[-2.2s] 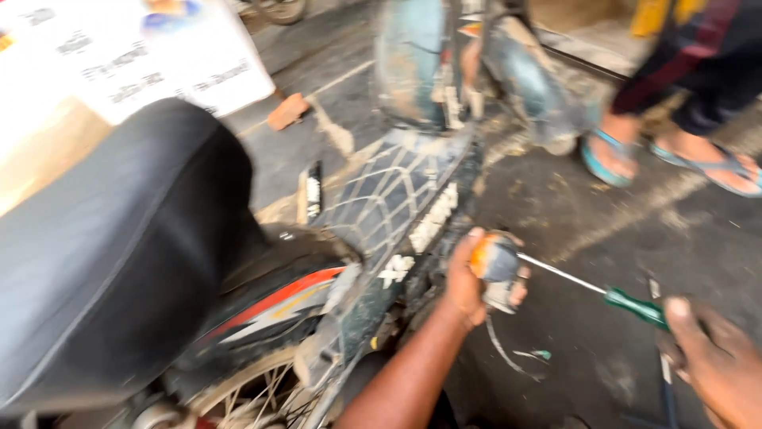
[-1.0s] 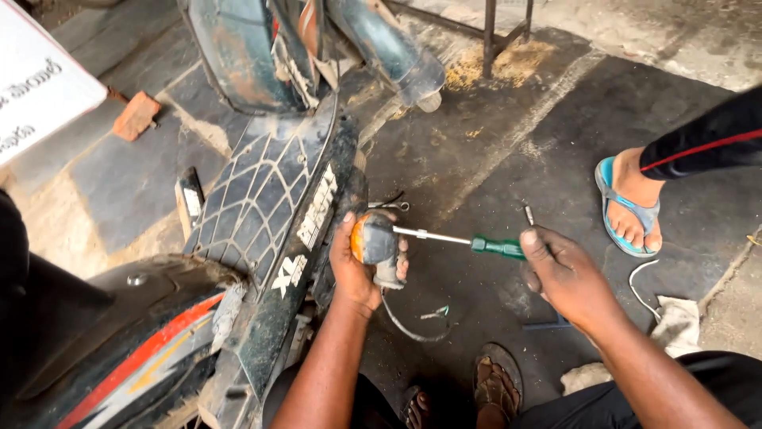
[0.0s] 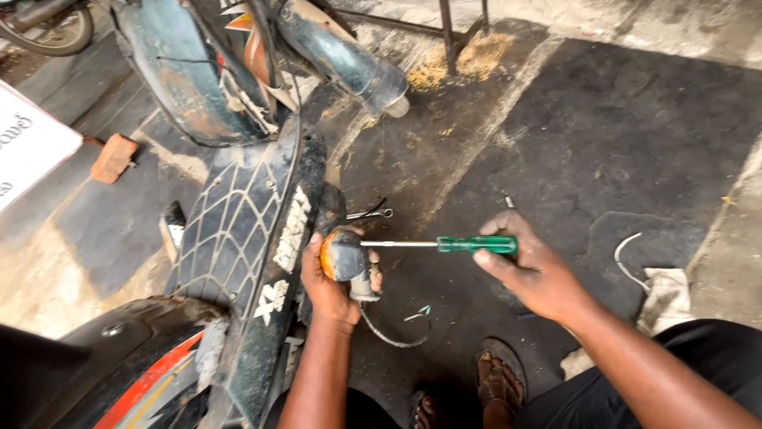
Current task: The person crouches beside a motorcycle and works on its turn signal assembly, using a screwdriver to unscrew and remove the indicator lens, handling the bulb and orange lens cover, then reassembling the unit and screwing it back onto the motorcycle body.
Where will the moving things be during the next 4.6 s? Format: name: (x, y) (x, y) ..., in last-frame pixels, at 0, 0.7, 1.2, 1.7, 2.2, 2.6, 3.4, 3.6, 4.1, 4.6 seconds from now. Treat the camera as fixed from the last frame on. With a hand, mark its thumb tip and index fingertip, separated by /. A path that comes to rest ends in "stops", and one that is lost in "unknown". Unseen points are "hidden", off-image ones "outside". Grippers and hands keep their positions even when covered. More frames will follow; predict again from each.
green-handled screwdriver: (438, 244) (437, 250) (448, 256) (444, 264) (443, 276) (442, 276) (450, 283) (446, 286) (452, 279) (445, 295)
right hand: (478, 253)/(484, 238) (480, 251)/(491, 255) (482, 259)/(488, 271) (465, 275)/(463, 273) (464, 286)/(462, 276) (462, 287)/(462, 277) (457, 298)/(469, 283) (450, 297)/(462, 287) (459, 288)/(469, 279) (436, 313)/(451, 286)

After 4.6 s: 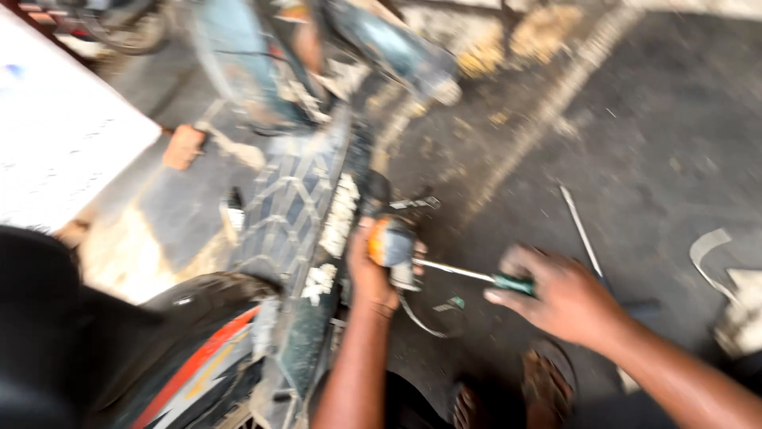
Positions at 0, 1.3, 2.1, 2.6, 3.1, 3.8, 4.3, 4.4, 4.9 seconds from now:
green-handled screwdriver: (493, 280) (498, 276) (487, 283) (489, 287) (488, 286) (484, 282) (443, 309) (441, 313) (449, 313)
turn signal assembly with orange lens: (393, 245) (391, 245) (393, 247) (399, 247) (396, 248) (383, 245) (361, 241) stops
left hand: (363, 217)/(402, 223) (363, 219)/(396, 224) (365, 220)/(403, 223) (370, 222)/(408, 227) (369, 221)/(405, 227) (356, 218)/(391, 226) (332, 222)/(366, 223) (333, 222)/(366, 222) (338, 220)/(373, 220)
right hand: (484, 297)/(500, 272) (498, 276)/(513, 269) (479, 297)/(495, 288) (489, 296)/(496, 281) (485, 300)/(495, 281) (492, 294)/(498, 283) (456, 303)/(441, 314) (454, 308)/(436, 323) (458, 311)/(435, 335)

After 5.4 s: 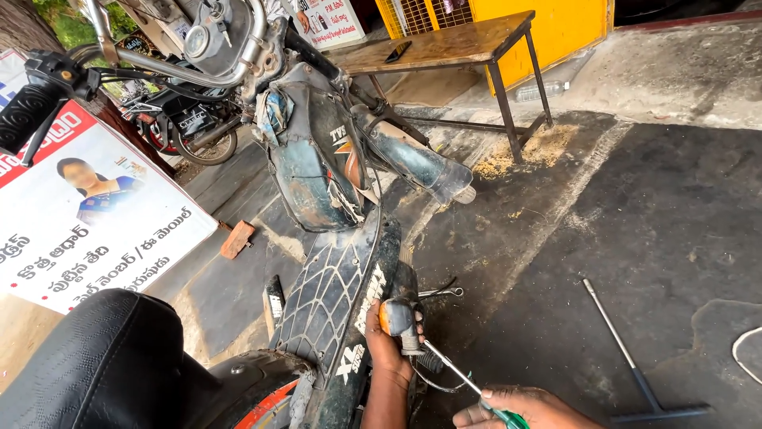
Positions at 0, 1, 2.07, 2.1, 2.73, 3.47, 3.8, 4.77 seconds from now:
green-handled screwdriver: (481, 393) (485, 389) (482, 389) (482, 391) (489, 389) (494, 385) (499, 376) (496, 363)
turn signal assembly with orange lens: (399, 321) (398, 324) (396, 322) (396, 323) (402, 324) (405, 319) (403, 323) (419, 326)
left hand: (375, 301)/(403, 303) (374, 304)/(406, 304) (373, 303)/(403, 303) (373, 303)/(403, 302) (378, 301)/(407, 305) (382, 300)/(411, 302) (378, 304)/(410, 306) (396, 301)/(423, 308)
right hand: (489, 389)/(468, 417) (495, 383)/(471, 405) (493, 390)/(475, 409) (495, 391)/(479, 408) (498, 387)/(478, 407) (504, 383)/(485, 403) (498, 389)/(513, 388) (499, 379)/(503, 354)

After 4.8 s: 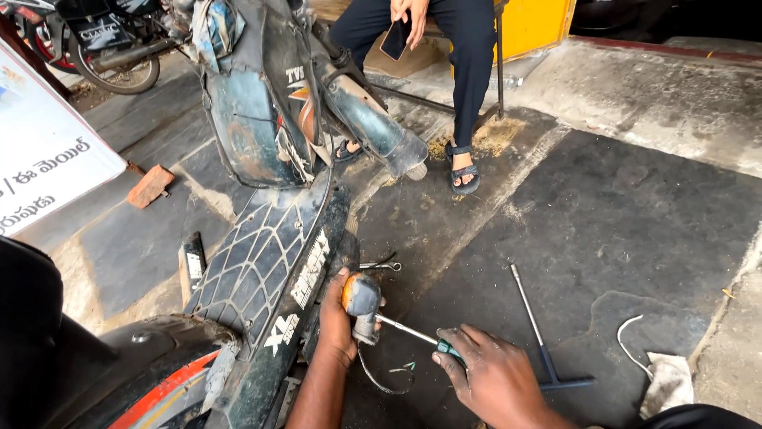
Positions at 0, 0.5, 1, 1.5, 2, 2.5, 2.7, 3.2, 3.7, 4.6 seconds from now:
green-handled screwdriver: (438, 343) (440, 344) (437, 346) (432, 356) (431, 355) (454, 340) (452, 338) (445, 336) (444, 341) (417, 385)
turn signal assembly with orange lens: (362, 299) (367, 299) (364, 299) (362, 301) (364, 300) (356, 302) (370, 308) (381, 306) (383, 308) (329, 297)
left hand: (341, 271)/(369, 281) (345, 271)/(370, 281) (344, 270)/(367, 281) (343, 270)/(367, 279) (343, 269)/(367, 279) (331, 274)/(361, 281) (345, 273)/(374, 288) (363, 272)/(384, 290) (365, 275)/(382, 292) (301, 277)/(326, 277)
right hand: (440, 359)/(446, 335) (437, 354)/(448, 346) (446, 343)/(444, 334) (441, 351)/(436, 357) (439, 353)/(428, 360) (453, 350)/(449, 339) (454, 349)/(448, 328) (452, 357)/(444, 327) (443, 349)/(438, 329) (426, 384)/(406, 397)

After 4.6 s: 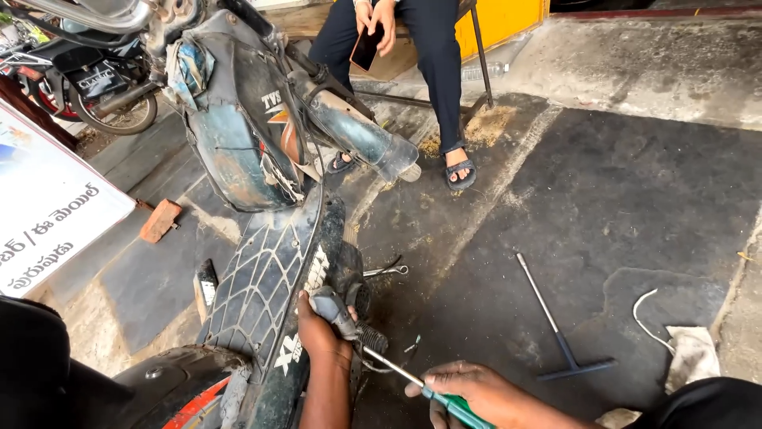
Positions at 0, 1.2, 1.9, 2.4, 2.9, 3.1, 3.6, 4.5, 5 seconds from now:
green-handled screwdriver: (424, 386) (422, 385) (426, 389) (428, 383) (431, 362) (429, 365) (430, 363) (431, 353) (432, 352)
turn signal assembly with orange lens: (331, 310) (330, 305) (334, 312) (338, 307) (345, 312) (354, 312) (360, 314) (372, 311) (374, 310)
left hand: (301, 295)/(325, 291) (301, 291)/(326, 288) (305, 294)/(328, 292) (310, 291)/(337, 290) (315, 292)/(342, 292) (326, 290)/(352, 294) (334, 288)/(358, 293) (347, 286)/(370, 296) (349, 284)/(370, 294)
right hand: (433, 384)/(415, 399) (430, 383)/(414, 398) (434, 387)/(420, 401) (437, 376)/(423, 390) (432, 377)/(422, 349) (430, 378)/(418, 348) (429, 376)/(418, 345) (442, 370)/(425, 346) (442, 369)/(426, 343)

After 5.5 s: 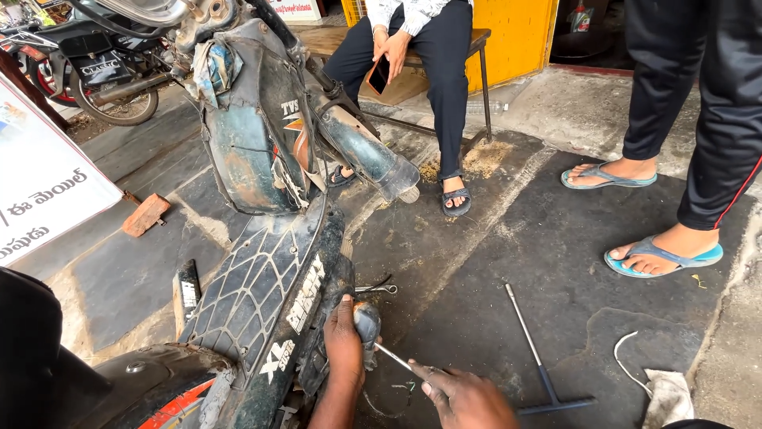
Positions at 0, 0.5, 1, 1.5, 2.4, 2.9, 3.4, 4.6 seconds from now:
green-handled screwdriver: (421, 374) (438, 378) (438, 360) (434, 353) (442, 363) (425, 376) (533, 293) (425, 380)
turn signal assembly with orange lens: (366, 324) (366, 331) (374, 334) (375, 330) (323, 319) (313, 320) (329, 327) (365, 327)
left hand: (344, 296)/(362, 307) (343, 301)/(363, 312) (356, 302)/(377, 317) (355, 300)/(375, 316) (295, 304)/(318, 304) (283, 309)/(305, 303) (303, 304)/(327, 301) (341, 298)/(361, 308)
right hand: (426, 384)/(414, 361) (433, 384)/(422, 362) (440, 377)/(425, 341) (453, 376)/(425, 343) (435, 365)/(417, 369) (430, 398)/(418, 376) (537, 308)/(514, 281) (426, 389)/(418, 373)

